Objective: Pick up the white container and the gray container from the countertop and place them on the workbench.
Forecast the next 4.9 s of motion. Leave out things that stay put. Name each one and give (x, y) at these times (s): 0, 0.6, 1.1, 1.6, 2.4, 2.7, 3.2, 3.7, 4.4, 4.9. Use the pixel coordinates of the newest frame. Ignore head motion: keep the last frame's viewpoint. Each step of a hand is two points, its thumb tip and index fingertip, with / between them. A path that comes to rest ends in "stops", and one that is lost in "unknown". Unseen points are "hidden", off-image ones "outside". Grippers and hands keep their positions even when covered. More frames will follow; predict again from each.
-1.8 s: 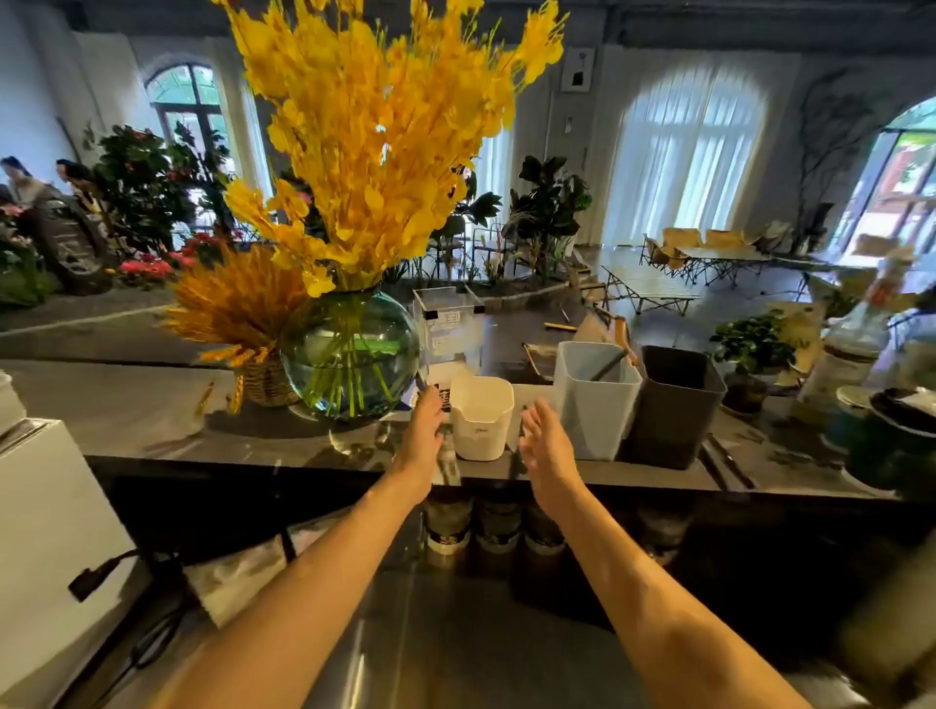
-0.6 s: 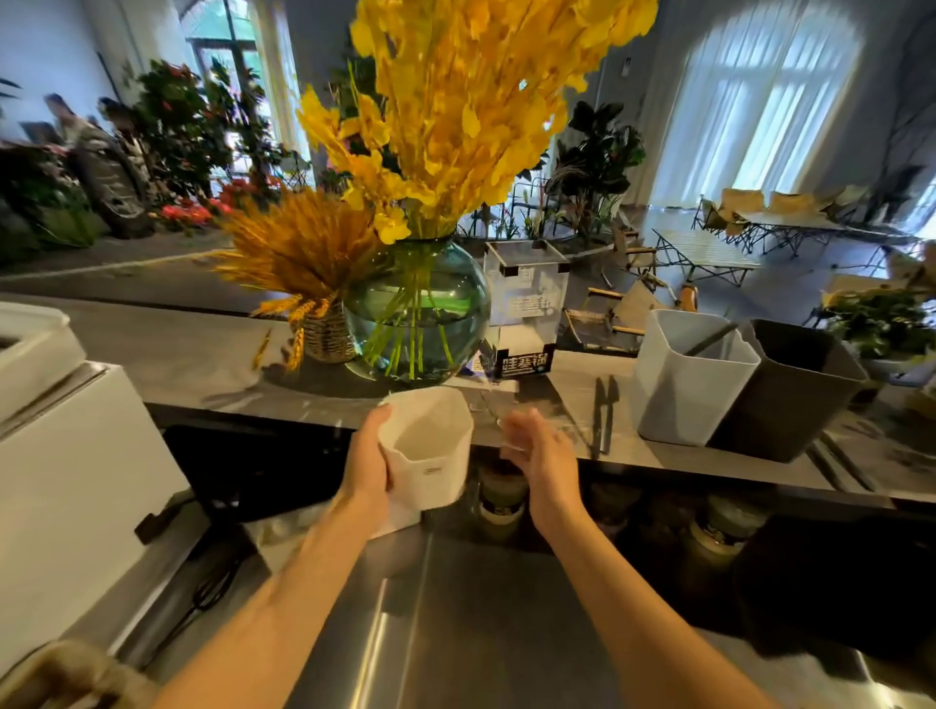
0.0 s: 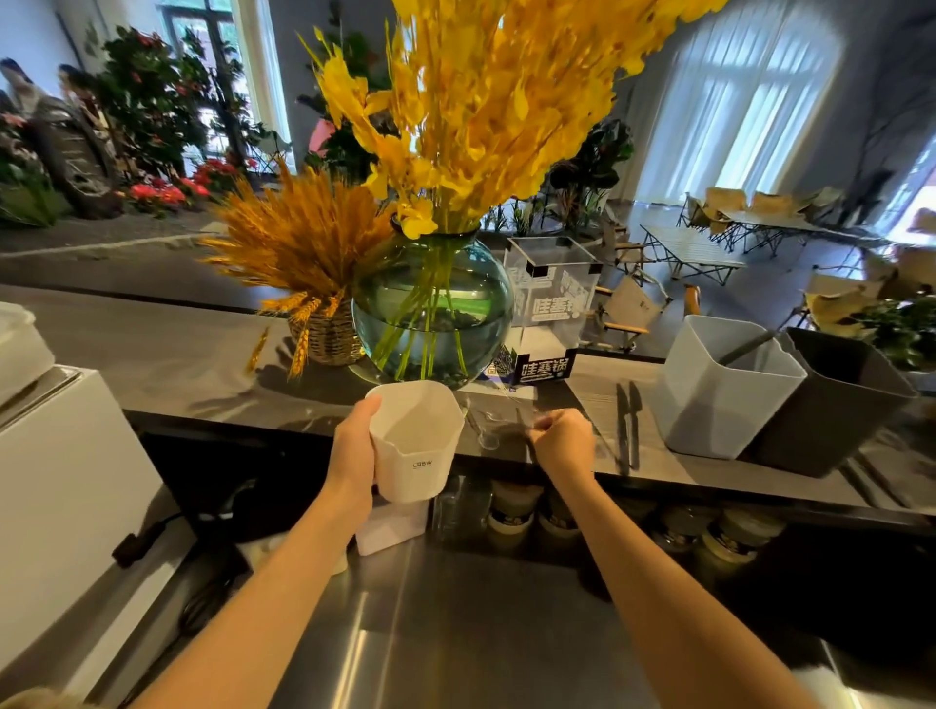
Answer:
small white container: (415, 440) (429, 442) (411, 424) (467, 440) (445, 425) (445, 429) (464, 470) (489, 580) (332, 660) (309, 668)
clear plastic spoon: (487, 439) (487, 439) (475, 408) hidden hidden hidden hidden hidden hidden hidden
clear plastic spoon: hidden hidden hidden hidden (513, 401) (515, 416) (538, 401) hidden hidden hidden
left hand: (373, 393)/(399, 395) (387, 390)/(413, 396) (368, 377)/(395, 379) (428, 381)/(449, 397) (407, 372)/(433, 379) (408, 377)/(432, 385) (424, 407)/(454, 428) (435, 512)/(466, 523) (284, 627)/(297, 645) (266, 636)/(278, 639)
right hand: (531, 429)/(533, 432) (505, 391)/(507, 376) (490, 407)/(497, 410) (562, 317)/(547, 366) (524, 405)/(530, 399) (525, 422)/(528, 428) (568, 398)/(561, 388) (544, 529)/(502, 537) (344, 652)/(343, 642) (353, 641)/(325, 662)

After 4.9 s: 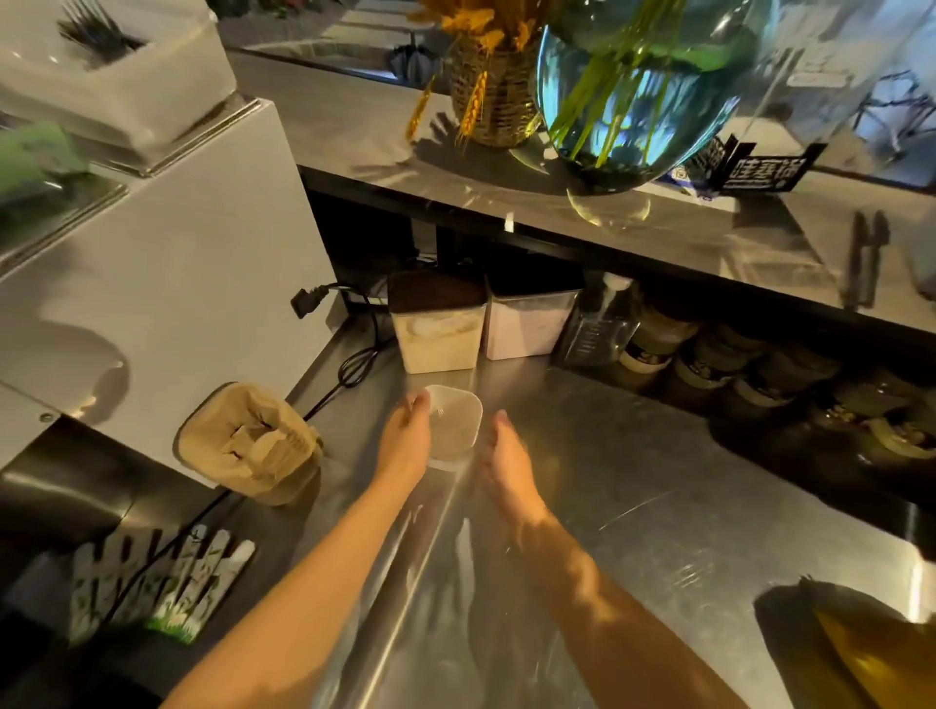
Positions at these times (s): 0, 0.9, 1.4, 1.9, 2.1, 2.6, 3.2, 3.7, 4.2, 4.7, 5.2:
small white container: (452, 425) (427, 423) stops
light gray container: (924, 256) (924, 256) (924, 256) (924, 256) (924, 256) outside outside outside outside outside outside
black plastic knives: (866, 256) (866, 256) (872, 237) outside outside outside outside outside outside outside outside
left hand: (421, 389)/(426, 398) (885, 247)/(866, 259) (839, 208)/(838, 215) outside outside outside outside outside outside outside outside
right hand: (493, 414)/(469, 422) outside (878, 273)/(884, 291) outside outside outside outside outside outside outside outside

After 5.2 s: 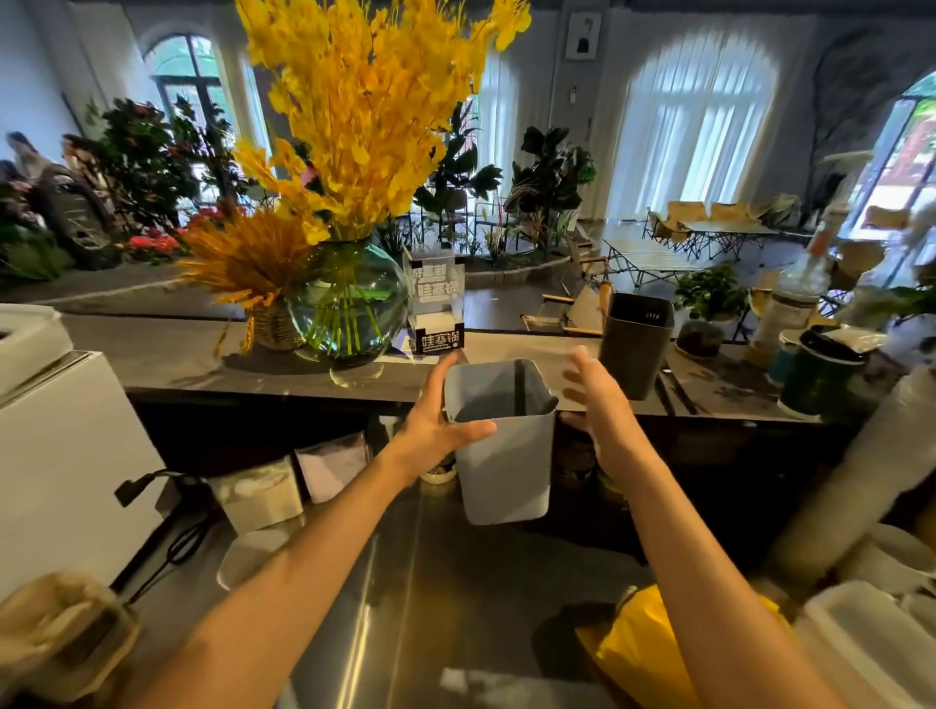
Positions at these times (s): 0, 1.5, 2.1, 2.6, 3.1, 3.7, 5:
light gray container: (502, 440) (311, 560) (296, 556) stops
dark gray container: (636, 344) (636, 344) (636, 344) (636, 344) (639, 335) (625, 332) (613, 405)
black plastic knives: (519, 390) (282, 551) (333, 538) (387, 525) hidden hidden hidden
black plastic forks: (673, 390) (673, 390) (673, 390) (673, 390) (670, 375) (665, 373) (706, 306)
left hand: (501, 436)/(463, 362) (268, 526)/(283, 531) (410, 416)/(419, 414) (632, 358)/(624, 360) (680, 361)/(603, 331) (653, 362)/(585, 330) (628, 452)/(563, 371)
right hand: (573, 347)/(562, 352) (324, 535)/(334, 523) (475, 426)/(477, 415) (697, 380)/(685, 372) (672, 386)/(695, 388) (677, 389)/(687, 396) (711, 322)/(703, 335)

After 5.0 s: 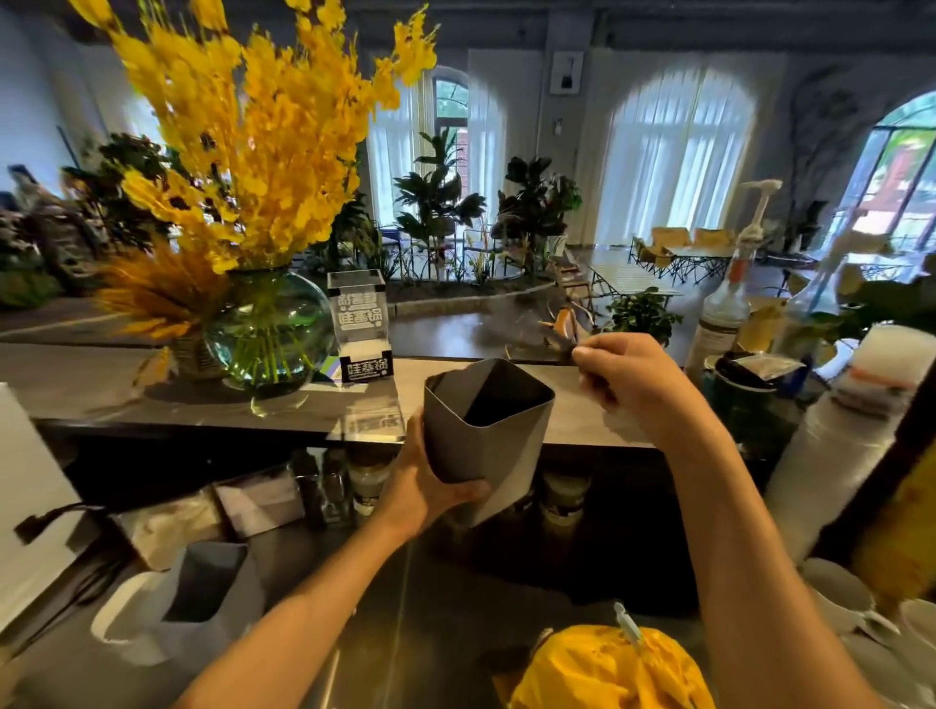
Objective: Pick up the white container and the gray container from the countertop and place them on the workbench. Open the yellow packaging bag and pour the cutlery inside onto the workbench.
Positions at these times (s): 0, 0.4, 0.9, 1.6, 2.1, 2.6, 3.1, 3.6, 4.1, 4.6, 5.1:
dark gray container: (490, 436) (478, 465) (439, 498) (361, 494) (306, 572) (288, 582) (270, 597) stops
black plastic forks: (565, 335) (545, 330) (489, 364) hidden hidden hidden hidden hidden hidden hidden hidden
yellow packaging bag: (607, 671) (607, 671) (607, 671) (607, 671) (607, 671) (607, 671) (607, 671) (607, 671) (607, 671) outside outside
teal sealing clip: (627, 624) (627, 624) (627, 624) (627, 624) (627, 624) (627, 624) (627, 624) (627, 624) (627, 624) (629, 627) (587, 645)
left hand: (496, 486)/(444, 401) (476, 531)/(426, 426) (432, 567)/(389, 454) (346, 568)/(301, 481) (238, 583)/(249, 585) (201, 568)/(219, 564) (205, 559)/(228, 555) (364, 551)/(391, 547) (601, 625)/(625, 634) (619, 601)/(629, 611) (577, 632)/(585, 627)
right hand: (573, 351)/(563, 364) (521, 348)/(524, 346) (437, 380)/(449, 388) (394, 447)/(388, 459) (337, 556)/(343, 551) (309, 591)/(326, 582) (300, 566)/(318, 563) (427, 557)/(444, 538) (700, 676)/(707, 654) (658, 682)/(654, 680) (592, 622)/(581, 631)

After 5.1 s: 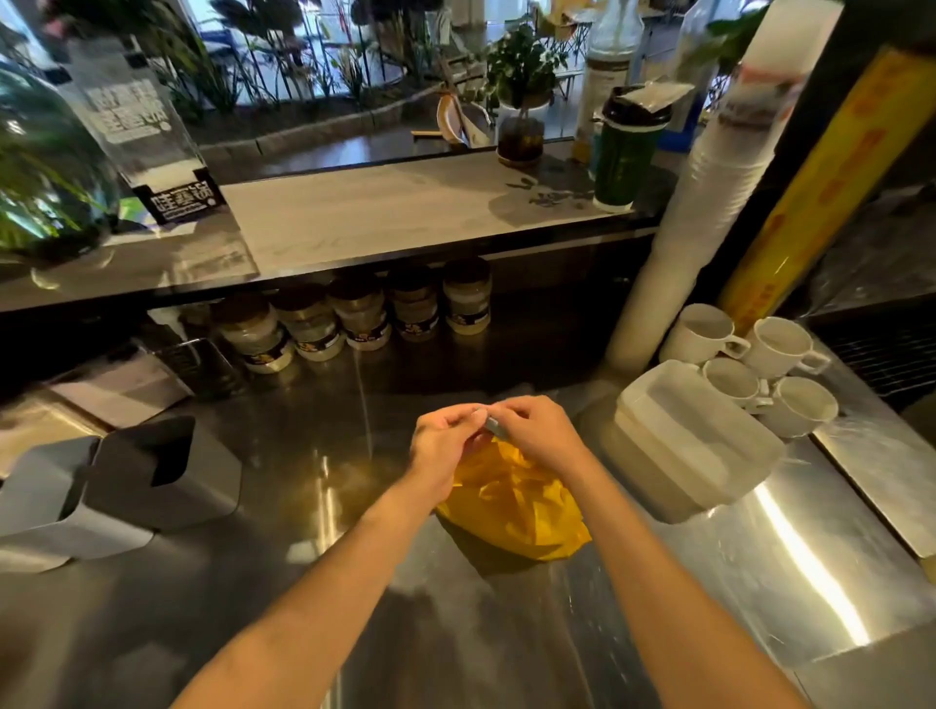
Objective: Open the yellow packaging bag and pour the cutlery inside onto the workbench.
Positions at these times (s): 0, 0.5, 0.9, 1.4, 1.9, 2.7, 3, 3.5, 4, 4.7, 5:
yellow packaging bag: (512, 497) (512, 501) (513, 504) (517, 501) (525, 494) (522, 472) (521, 474) (524, 475) (512, 482) (444, 448) (453, 457)
teal sealing clip: (491, 424) (492, 442) (494, 439) (501, 437) (527, 447) (649, 453) (669, 442) (618, 501) stops
left hand: (481, 416)/(488, 410) (479, 427)/(487, 426) (494, 447)/(495, 428) (493, 448)/(488, 429) (501, 444)/(499, 436) (613, 466)/(534, 396) (549, 430)/(546, 448) (536, 423)/(540, 450) (510, 397)/(507, 427) (386, 418)/(346, 402) (399, 472)/(400, 473)
right hand: (492, 404)/(485, 414) (489, 430)/(479, 445) (494, 435)/(487, 441) (514, 414)/(503, 420) (560, 458)/(562, 441) (706, 487)/(704, 472) (721, 480)/(720, 467) (643, 531)/(654, 513) (556, 443)/(555, 435) (479, 427)/(493, 418) (476, 458)/(487, 446)

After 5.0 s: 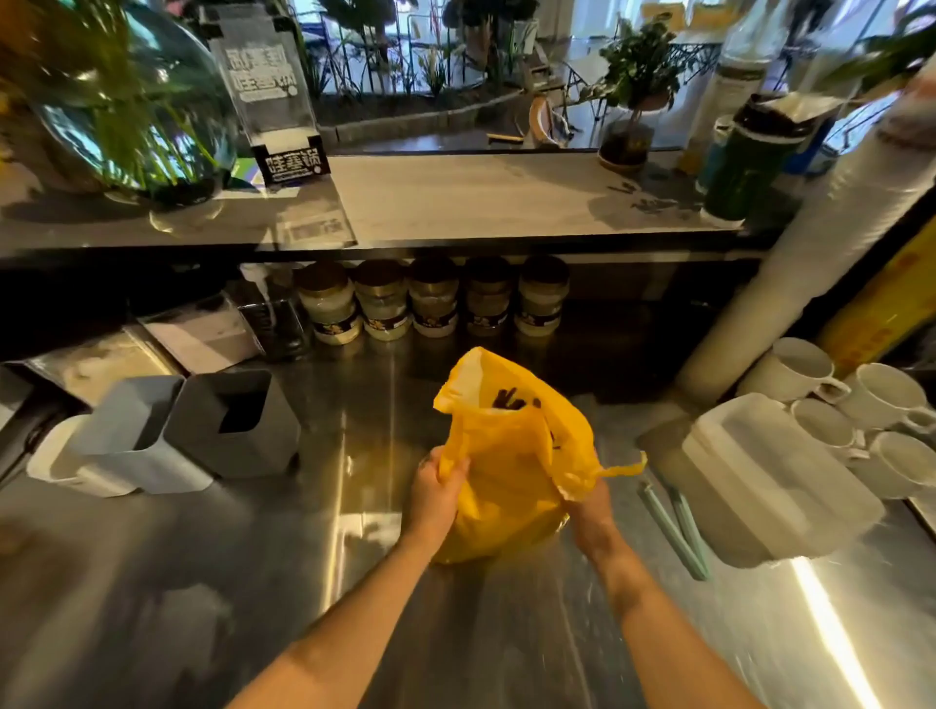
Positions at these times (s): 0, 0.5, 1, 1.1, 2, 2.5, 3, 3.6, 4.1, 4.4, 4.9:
yellow packaging bag: (509, 456) (456, 473) (449, 467) (452, 470) (448, 451) (452, 459) (456, 414) (462, 401) (452, 407) (451, 385) (448, 357)
left hand: (463, 461)/(464, 461) (382, 435)/(396, 457) (398, 470)/(386, 488) (409, 476)/(384, 487) (402, 473)/(398, 457) (389, 490)/(385, 508) (377, 411)/(382, 427) (369, 351)/(372, 366) (389, 337)/(382, 330) (425, 381)/(375, 348) (393, 305)/(389, 315)
right hand: (543, 460)/(554, 450) (519, 442)/(506, 459) (487, 473)/(515, 490) (492, 479)/(516, 495) (489, 473)/(496, 462) (513, 472)/(514, 478) (518, 422)/(511, 432) (553, 360)/(534, 383) (495, 384)/(504, 375) (496, 344)/(499, 354) (520, 285)/(503, 289)

